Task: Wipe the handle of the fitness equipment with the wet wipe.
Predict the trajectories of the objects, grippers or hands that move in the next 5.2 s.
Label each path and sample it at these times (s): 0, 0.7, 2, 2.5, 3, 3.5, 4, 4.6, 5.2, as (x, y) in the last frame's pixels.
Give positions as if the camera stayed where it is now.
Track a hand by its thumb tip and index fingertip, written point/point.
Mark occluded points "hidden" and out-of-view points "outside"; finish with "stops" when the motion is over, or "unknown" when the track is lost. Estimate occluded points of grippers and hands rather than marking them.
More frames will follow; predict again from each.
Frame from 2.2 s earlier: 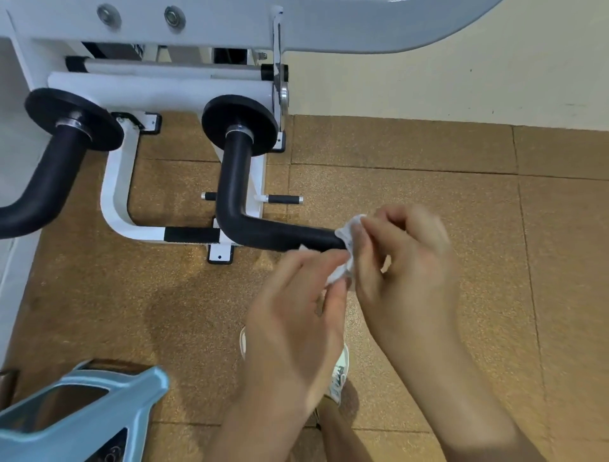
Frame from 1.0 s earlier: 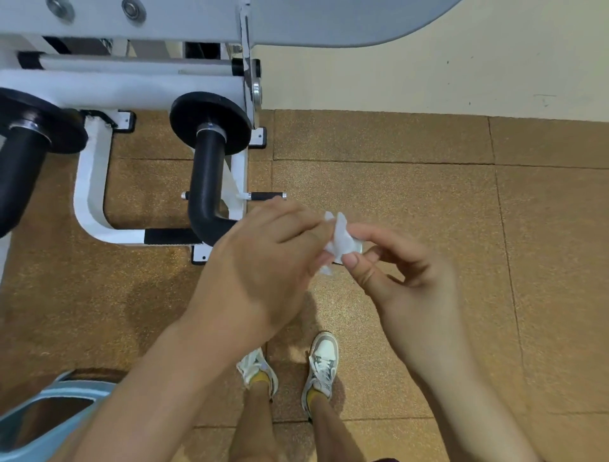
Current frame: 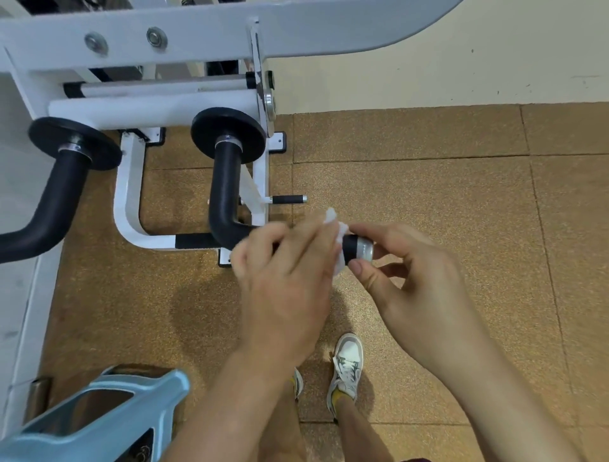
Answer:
white wet wipe: (337, 238) (305, 244) (276, 245) (224, 227) (217, 231) (208, 209) (215, 193) (223, 190) (219, 135)
left hand: (334, 238)/(330, 219) (291, 240)/(303, 214) (262, 256)/(259, 235) (230, 256)/(221, 218) (213, 243)/(209, 225) (199, 217)/(206, 197) (207, 200)/(211, 180) (221, 183)/(223, 173) (223, 137)/(224, 135)
right hand: (348, 259)/(344, 221) (359, 270)/(335, 219) (297, 249)/(292, 239) (232, 236)/(238, 243) (223, 234)/(219, 227) (209, 207)/(208, 212) (222, 197)/(215, 202) (232, 187)/(221, 184) (228, 185)/(218, 120)

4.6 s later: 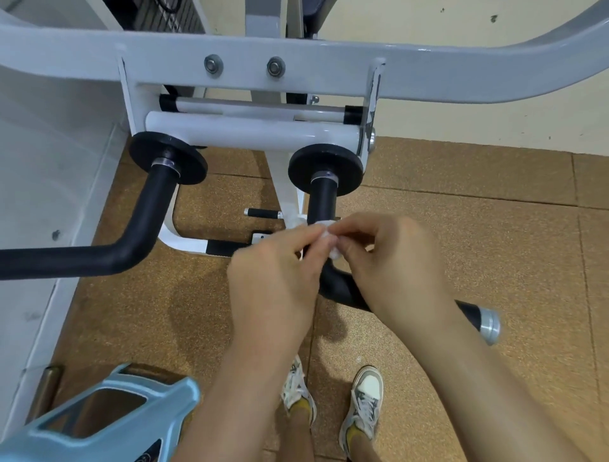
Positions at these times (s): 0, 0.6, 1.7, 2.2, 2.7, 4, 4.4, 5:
white wet wipe: (328, 234) (331, 175) (319, 176) (321, 180) hidden (336, 185) (329, 197) (472, 294)
left hand: (332, 229)/(334, 218) (331, 176)/(329, 174) (319, 176)/(314, 173) (322, 171)/(316, 177) (310, 176)/(316, 181) (330, 173)/(338, 172) (324, 193)/(335, 186) (444, 293)/(470, 278)
right hand: (336, 231)/(324, 226) (335, 230)/(337, 162) (351, 200)/(320, 168) (362, 201)/(336, 169) (352, 198)/(330, 181) (352, 192)/(326, 200) (361, 249)/(327, 233) (474, 293)/(466, 261)

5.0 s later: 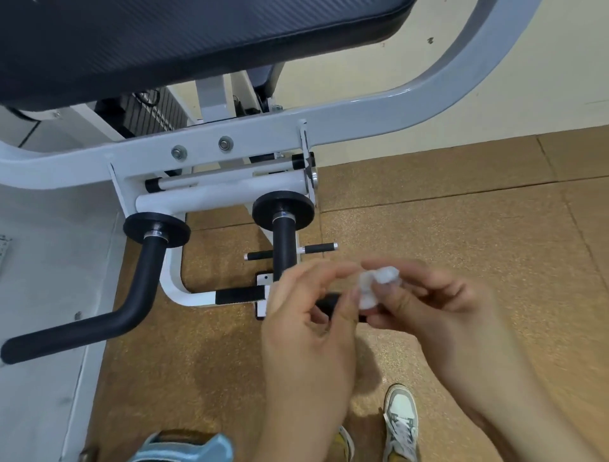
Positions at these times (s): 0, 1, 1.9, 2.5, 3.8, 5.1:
white wet wipe: (375, 285) (407, 296) (372, 291) (328, 293) (295, 265) hidden
left hand: (362, 288)/(369, 273) (388, 325)/(404, 302) (324, 301)/(323, 282) (318, 301)/(286, 265) (310, 296)/(286, 261) (297, 285)/(277, 250)
right hand: (376, 284)/(360, 261) (407, 294)/(398, 306) (372, 284)/(360, 290) (329, 279)/(327, 296) (293, 257)/(292, 258) (295, 236)/(284, 234)

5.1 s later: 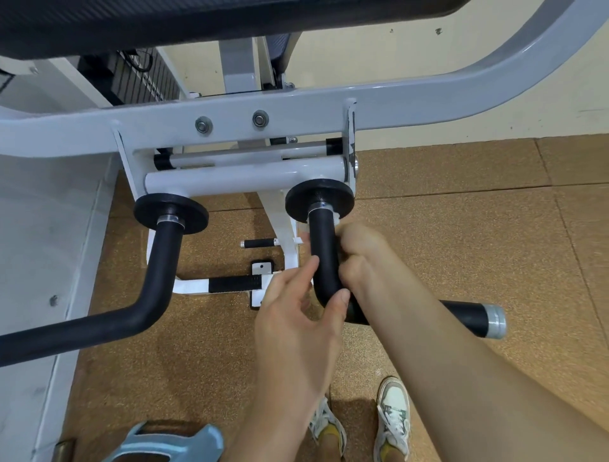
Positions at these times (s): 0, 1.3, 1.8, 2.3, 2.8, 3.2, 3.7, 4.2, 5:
white wet wipe: hidden hidden (306, 214) (307, 236) (308, 260) (327, 289) (354, 332) (368, 334) (433, 340)
left hand: (348, 288)/(321, 246) (303, 206)/(306, 210) (302, 204)/(313, 213) (305, 214)/(306, 215) (306, 245)/(313, 252) (309, 277)/(316, 284) (345, 321)/(345, 322) (360, 325)/(356, 322) (375, 363)/(410, 331)
right hand: (328, 229)/(313, 227) (320, 208)/(293, 208) (344, 219)/(320, 206) (335, 229)/(319, 206) (326, 296)/(314, 215) (349, 281)/(315, 240) (398, 308)/(369, 303) (380, 353)/(364, 336) (419, 339)/(415, 312)

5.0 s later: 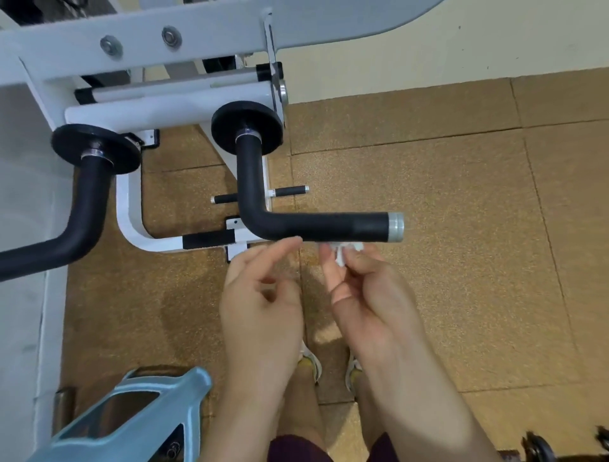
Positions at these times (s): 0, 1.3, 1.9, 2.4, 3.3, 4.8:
white wet wipe: (347, 251) (479, 222) hidden hidden hidden outside
left hand: (289, 271)/(311, 235) (476, 203)/(457, 188) unknown
right hand: (334, 250)/(333, 227) (482, 231)/(501, 206) unknown

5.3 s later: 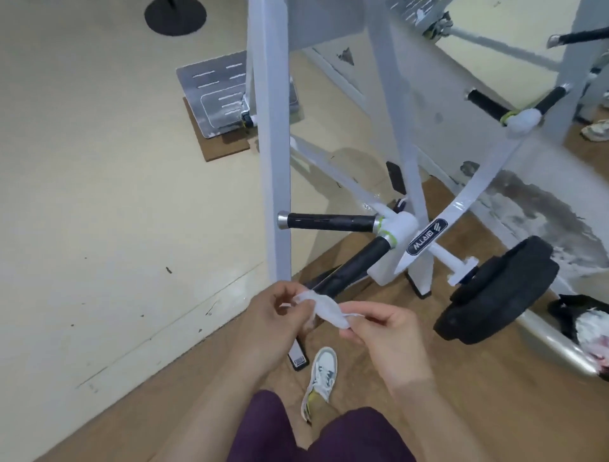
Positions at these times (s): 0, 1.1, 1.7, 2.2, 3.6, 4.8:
white wet wipe: (325, 309) (322, 280) (328, 275) (324, 280) (380, 238) (379, 237)
left hand: (313, 303)/(316, 299) (320, 296)/(319, 279) (321, 296)/(325, 272) (324, 295)/(326, 277) (353, 275)/(352, 254) (367, 229)/(377, 225)
right hand: (347, 320)/(334, 309) (331, 274)/(327, 275) (341, 269)/(334, 267) (333, 282)/(327, 276) (391, 242)/(389, 235) (387, 246)/(391, 242)

